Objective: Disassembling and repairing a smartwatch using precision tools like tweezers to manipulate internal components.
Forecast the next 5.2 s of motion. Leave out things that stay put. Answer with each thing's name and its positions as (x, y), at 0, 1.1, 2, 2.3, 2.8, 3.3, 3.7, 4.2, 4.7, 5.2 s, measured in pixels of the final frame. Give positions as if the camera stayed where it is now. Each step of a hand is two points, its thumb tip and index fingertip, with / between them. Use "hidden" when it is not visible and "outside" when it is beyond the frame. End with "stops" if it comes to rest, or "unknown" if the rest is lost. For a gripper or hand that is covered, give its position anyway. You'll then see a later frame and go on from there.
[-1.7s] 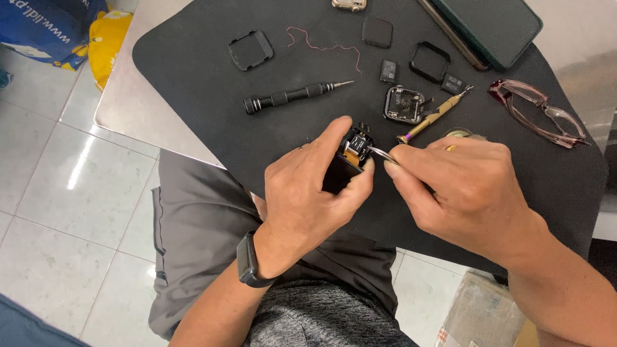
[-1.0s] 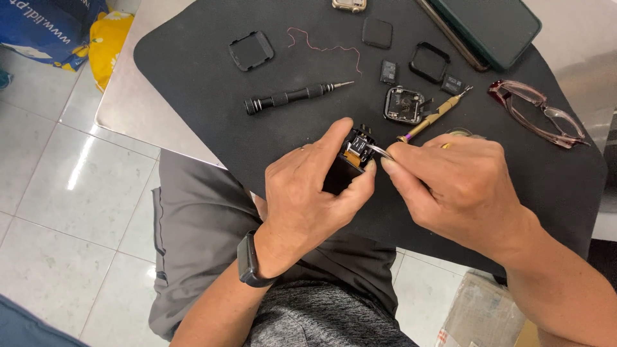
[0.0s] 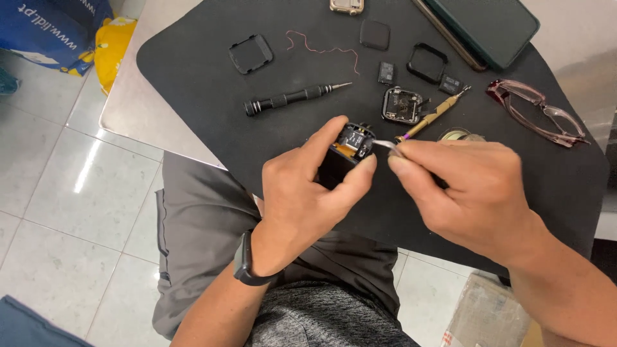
opened black smartwatch with attached screen: (350, 147) (352, 155) (349, 155) (350, 155) (354, 153) (355, 154) (356, 154) (355, 155) (354, 150) (366, 163)
curved metal tweezers: (400, 152) (392, 163) (386, 160) (386, 160) (403, 161) (398, 158) (396, 159) (397, 161) (407, 157) (418, 145)
left hand: (366, 159)/(344, 125) (364, 162)/(342, 126) (366, 162)/(339, 128) (367, 163)/(339, 129) (362, 156)/(347, 125) (366, 159)/(346, 124) (366, 160)/(348, 126) (371, 162)/(347, 128) (364, 156)/(345, 129) (380, 173)/(358, 137)
right hand: (403, 148)/(410, 173) (394, 155)/(391, 161) (391, 152)/(393, 171) (386, 157)/(390, 168) (408, 154)/(405, 167) (402, 149)/(402, 161) (398, 150)/(402, 161) (399, 153)/(402, 160) (415, 148)/(414, 160) (399, 145)/(408, 181)

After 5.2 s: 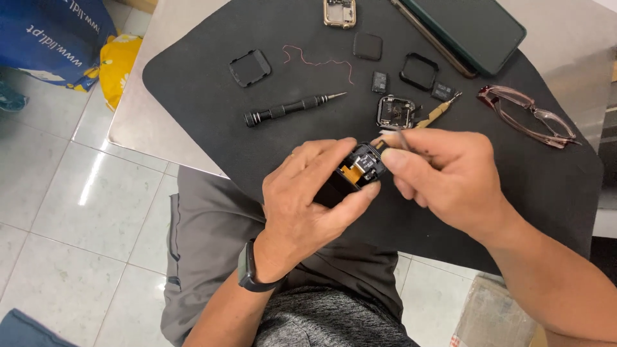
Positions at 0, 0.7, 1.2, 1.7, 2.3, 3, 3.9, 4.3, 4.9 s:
opened black smartwatch with attached screen: (360, 169) (369, 164) (370, 162) (369, 156) (375, 159) (370, 159) (378, 165) (375, 164) (371, 164)
curved metal tweezers: (409, 149) (422, 163) (426, 161) (425, 163) (425, 158) (426, 157) (423, 152) (416, 149) (418, 144)
left hand: (374, 178)/(351, 144) (375, 176)/(356, 151) (372, 170)/(349, 149) (361, 173)/(343, 139) (345, 161)/(338, 128) (367, 192)/(356, 137) (370, 182)/(358, 146) (365, 169)/(356, 147) (350, 170)/(351, 155)
right hand: (391, 150)/(401, 185) (394, 136)/(412, 171) (400, 132)/(417, 172) (394, 135)/(416, 169) (393, 134)/(413, 166) (393, 132)/(415, 163) (404, 138)/(404, 158) (397, 133)/(394, 152) (393, 142)/(391, 158)

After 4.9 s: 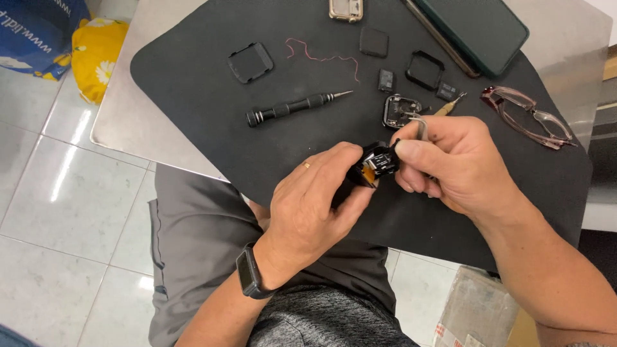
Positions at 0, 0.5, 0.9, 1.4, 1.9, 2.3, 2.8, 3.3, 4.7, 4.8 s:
opened black smartwatch with attached screen: (376, 166) (373, 164) (369, 166) (372, 165) (371, 165) (371, 162) (368, 162) (372, 161) (375, 149) (366, 149)
curved metal tweezers: (424, 145) (437, 152) (433, 153) (433, 152) (435, 154) (433, 157) (430, 155) (439, 154) (423, 166) (421, 164)
left hand: (355, 172)/(358, 157) (371, 174)/(358, 154) (372, 177)/(356, 153) (369, 175)/(359, 150) (372, 176)/(358, 153) (372, 179)/(363, 159) (370, 178)/(357, 149) (357, 173)/(358, 153) (394, 172)/(363, 97) (388, 168)/(352, 97)
right hand: (398, 143)/(395, 158) (401, 139)/(388, 153) (397, 143)/(381, 146) (390, 148)/(380, 149) (393, 139)/(372, 163) (394, 137)/(400, 182) (389, 147)/(379, 165) (391, 156)/(384, 148) (387, 157)/(407, 191) (390, 145)/(352, 161)

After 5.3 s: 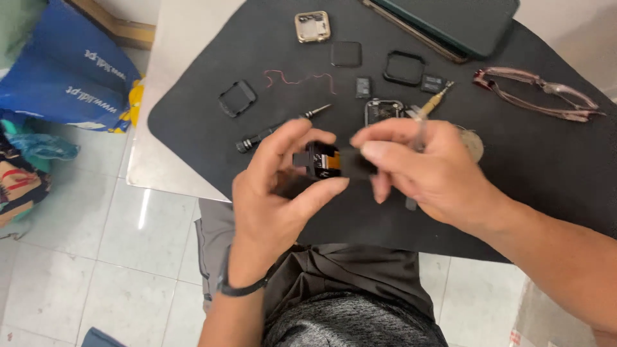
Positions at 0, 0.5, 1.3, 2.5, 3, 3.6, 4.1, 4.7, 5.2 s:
opened black smartwatch with attached screen: (333, 162) (307, 187) (307, 162) (296, 151) (300, 157) (292, 155) (295, 160) (301, 167) (301, 168)
curved metal tweezers: (416, 154) (404, 162) (409, 171) (353, 117) (371, 119) (417, 154) (392, 130) (368, 168) (355, 194)
left hand: (342, 180)/(308, 124) (275, 179)/(300, 123) (271, 143)/(311, 110) (256, 141)/(287, 101) (260, 141)/(291, 100) (255, 149)/(279, 105) (257, 150)/(280, 106) (266, 145)/(297, 105) (267, 149)/(294, 107)
right hand: (370, 148)/(353, 146) (373, 171)/(355, 132) (416, 151)/(399, 153) (350, 125)/(332, 79) (376, 118)/(362, 99) (416, 162)/(404, 160) (366, 147)/(361, 148) (327, 153)/(322, 151) (323, 155)/(313, 175)

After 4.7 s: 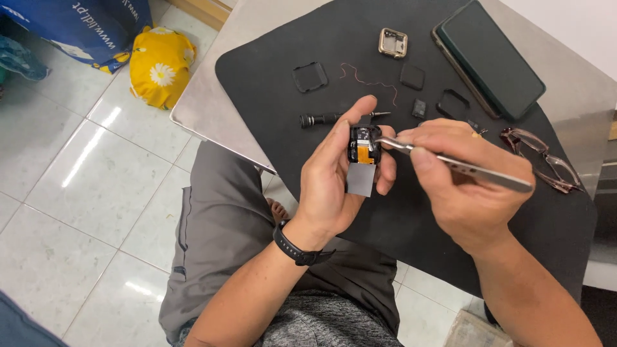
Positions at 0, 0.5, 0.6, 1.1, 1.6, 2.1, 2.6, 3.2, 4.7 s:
curved metal tweezers: (453, 164) (436, 182) (435, 183) (437, 179) (437, 178) (453, 170) (453, 154) (455, 144) (454, 151)
right hand: (416, 143)/(413, 140) (413, 143)/(403, 157) (417, 147)/(403, 164) (411, 143)/(403, 161) (410, 142)/(402, 160) (423, 139)/(413, 148) (427, 132)/(419, 134) (432, 126)/(427, 124) (427, 131)/(423, 131)

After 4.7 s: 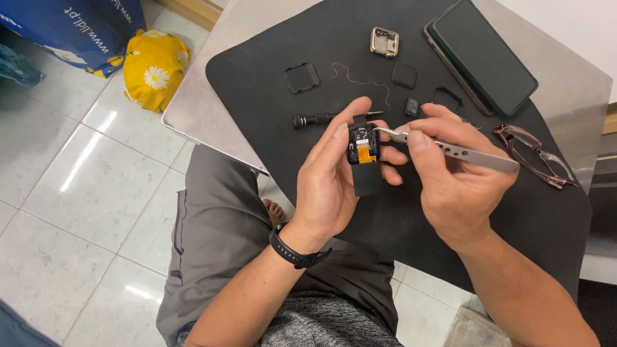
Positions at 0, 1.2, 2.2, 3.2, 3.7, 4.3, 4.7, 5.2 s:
opened black smartwatch with attached screen: (364, 151) (364, 153) (353, 152) (354, 155) (355, 156) (355, 157) (356, 159) (358, 162)
curved metal tweezers: (446, 149) (446, 159) (441, 163) (444, 145) (439, 155) (448, 151) (448, 154) (441, 161)
left hand: (343, 128)/(369, 100) (344, 131)/(370, 103) (335, 117)/(379, 111) (338, 122)/(376, 115) (341, 124)/(376, 115) (341, 123)/(378, 113) (332, 120)/(379, 102) (326, 121)/(380, 105)
right hand: (419, 130)/(415, 130) (417, 137)/(415, 139) (413, 148)/(411, 142) (410, 128)/(410, 128) (405, 133)/(404, 142) (415, 130)/(412, 135) (415, 134)/(411, 140) (406, 144)/(408, 146)

